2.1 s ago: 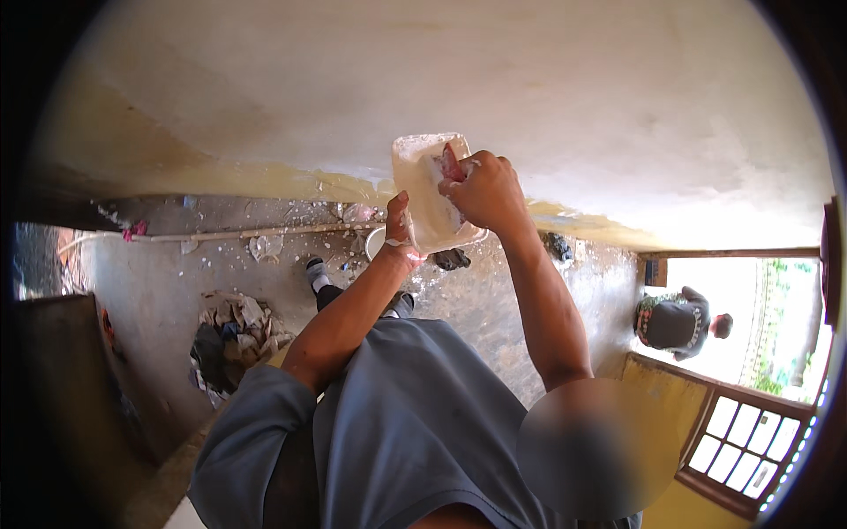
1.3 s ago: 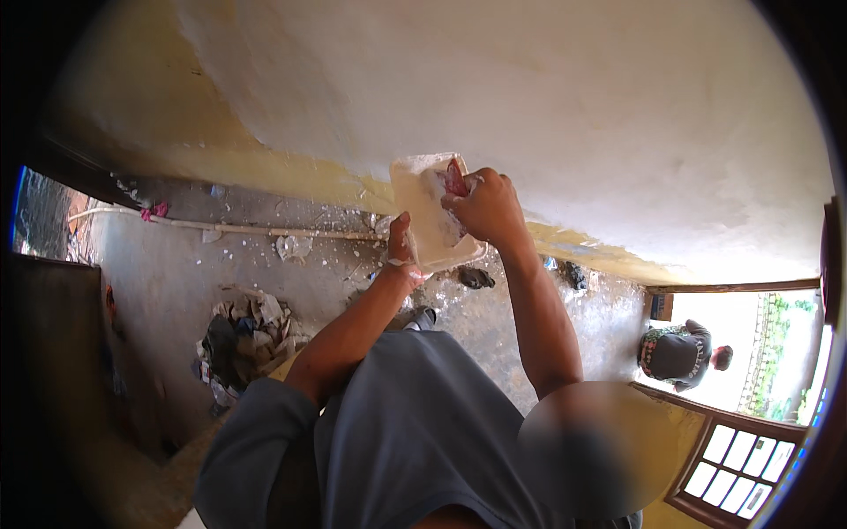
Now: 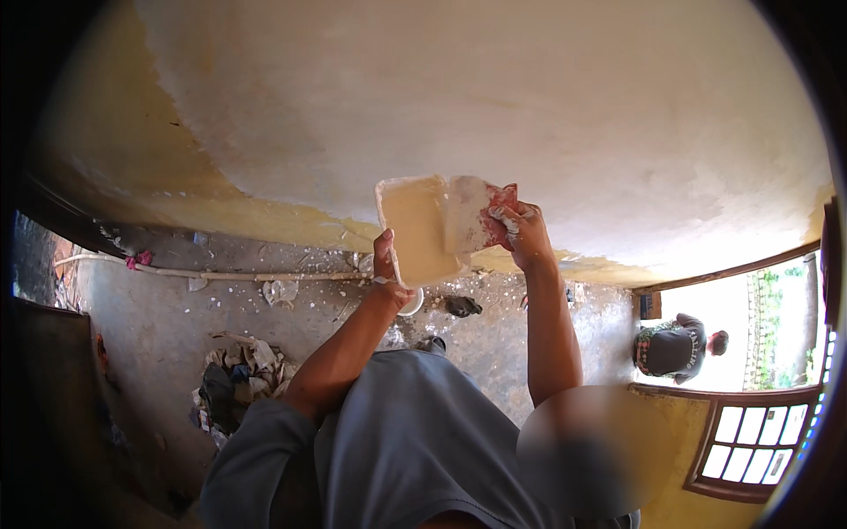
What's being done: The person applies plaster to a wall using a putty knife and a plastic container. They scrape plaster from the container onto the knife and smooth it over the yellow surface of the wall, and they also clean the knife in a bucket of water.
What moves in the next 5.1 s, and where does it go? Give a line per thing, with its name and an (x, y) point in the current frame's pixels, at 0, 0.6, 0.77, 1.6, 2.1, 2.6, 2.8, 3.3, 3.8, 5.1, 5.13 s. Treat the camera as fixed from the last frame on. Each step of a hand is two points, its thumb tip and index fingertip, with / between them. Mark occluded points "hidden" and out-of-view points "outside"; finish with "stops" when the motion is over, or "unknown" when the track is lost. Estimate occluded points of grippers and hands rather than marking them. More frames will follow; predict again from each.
white rectangular plastic plaster container: (420, 230) (440, 227) (436, 230) (439, 230) (433, 231) (436, 228) (436, 228) (439, 226) (432, 229) (438, 247) (439, 247)
red putty knife: (479, 214) (516, 212) (494, 237) (499, 220) (481, 233) (480, 240) (483, 237) (498, 212) (478, 230) (471, 227) (472, 219)
left hand: (388, 229)/(418, 217) (407, 228)/(436, 214) (405, 230)/(433, 215) (406, 229)/(432, 218) (402, 229)/(427, 217) (403, 226)/(430, 214) (404, 226)/(430, 213) (408, 225)/(432, 214) (403, 226)/(428, 215) (397, 250)/(437, 223) (395, 252)/(440, 222)
right hand: (494, 211)/(488, 212) (526, 225)/(518, 215) (518, 231)/(507, 222) (505, 244)/(506, 230) (491, 254)/(492, 242) (494, 265)/(491, 246) (498, 261)/(495, 244) (505, 234)/(499, 228) (487, 258)/(479, 242) (483, 215)/(489, 209) (478, 220)/(485, 213)

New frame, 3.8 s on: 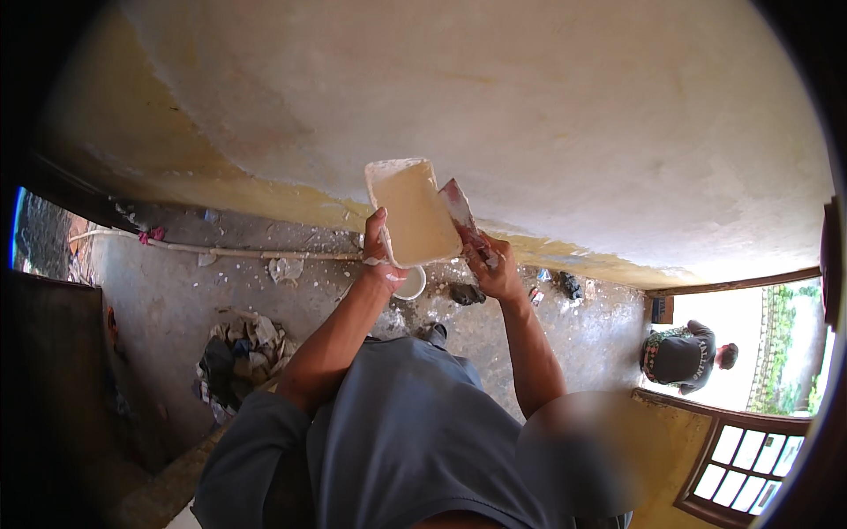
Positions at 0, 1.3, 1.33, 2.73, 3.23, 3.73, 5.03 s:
white rectangular plastic plaster container: (413, 212) (416, 231) (415, 231) hidden (416, 230) hidden (406, 228)
red putty knife: (462, 216) (447, 211) (449, 203) (418, 220) (445, 205) (423, 214) (410, 218)
left hand: (381, 208)/(412, 198) (371, 232)/(417, 206) (367, 235)/(419, 205) unknown
right hand: (469, 246)/(462, 228) (460, 199)/(468, 193) (456, 204)/(464, 197) (426, 221)/(438, 215) (453, 211)/(461, 204) (430, 224)/(438, 209) (416, 223)/(422, 214)

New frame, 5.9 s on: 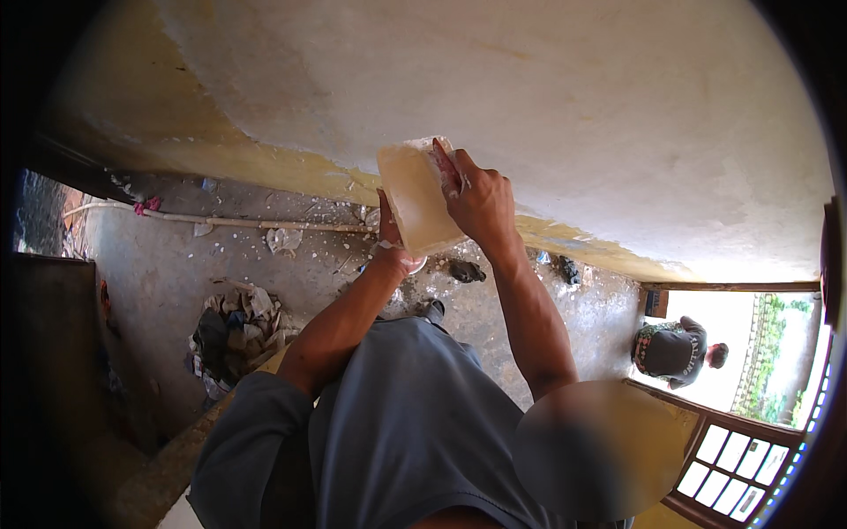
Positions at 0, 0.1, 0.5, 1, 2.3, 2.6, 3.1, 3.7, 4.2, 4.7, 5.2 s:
white rectangular plastic plaster container: (420, 196) (420, 196) (416, 197) (415, 199) (422, 203) (419, 204) (426, 207) (420, 203) (422, 203) (419, 201) (402, 192)
red putty knife: (443, 167) (438, 170) (417, 187) (447, 170) (442, 186) (433, 190) (458, 175) (425, 189) (427, 196) (443, 184) (431, 180)
left hand: (380, 185)/(426, 169) (378, 186)/(426, 168) (379, 188)/(424, 171) (378, 187)/(422, 167) (384, 191)/(430, 173) (382, 194)/(429, 177) (386, 196)/(427, 180) (385, 196)/(424, 176) (388, 196)/(423, 176) (380, 191)/(422, 175) (362, 180)/(410, 163)
right hand: (450, 171)/(456, 164) (446, 175)/(453, 168) (426, 193)/(431, 183) (454, 178)/(463, 173) (454, 190)/(463, 180) (440, 196)/(445, 187) (464, 184)/(471, 174) (433, 201)/(438, 180) (438, 199)/(443, 192) (451, 188)/(457, 181) (441, 174)/(439, 168)

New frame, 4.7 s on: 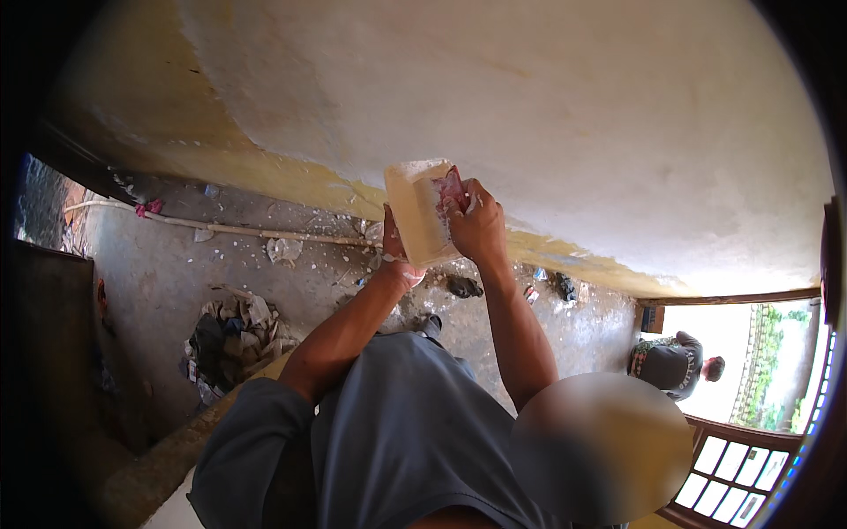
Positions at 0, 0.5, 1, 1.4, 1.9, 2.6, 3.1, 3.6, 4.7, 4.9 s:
white rectangular plastic plaster container: (422, 213) (407, 203) (347, 167) (279, 185) (276, 196) (277, 195) (290, 202) (294, 193) (262, 185) (254, 180)
red putty knife: (446, 197) (435, 193) (407, 159) (385, 88) outside (356, 50) (347, 17) (409, 99) (547, 37) (328, 44)
left hand: (385, 202)/(426, 189) (368, 191)/(415, 176) (309, 162)/(349, 144) (243, 187)/(267, 161) (244, 200)/(269, 179) (243, 200)/(269, 173) (254, 213)/(281, 180) (260, 199)/(286, 170) (235, 176)/(263, 167) (225, 174)/(252, 165)
right hand: (454, 201)/(460, 194) (444, 187)/(442, 181) (432, 173)/(423, 167) (396, 100)/(384, 94) outside (364, 42)/(354, 46) (351, 20)/(332, 31) (410, 101)/(402, 101) (525, 51)/(532, 53) (333, 73)/(334, 49)

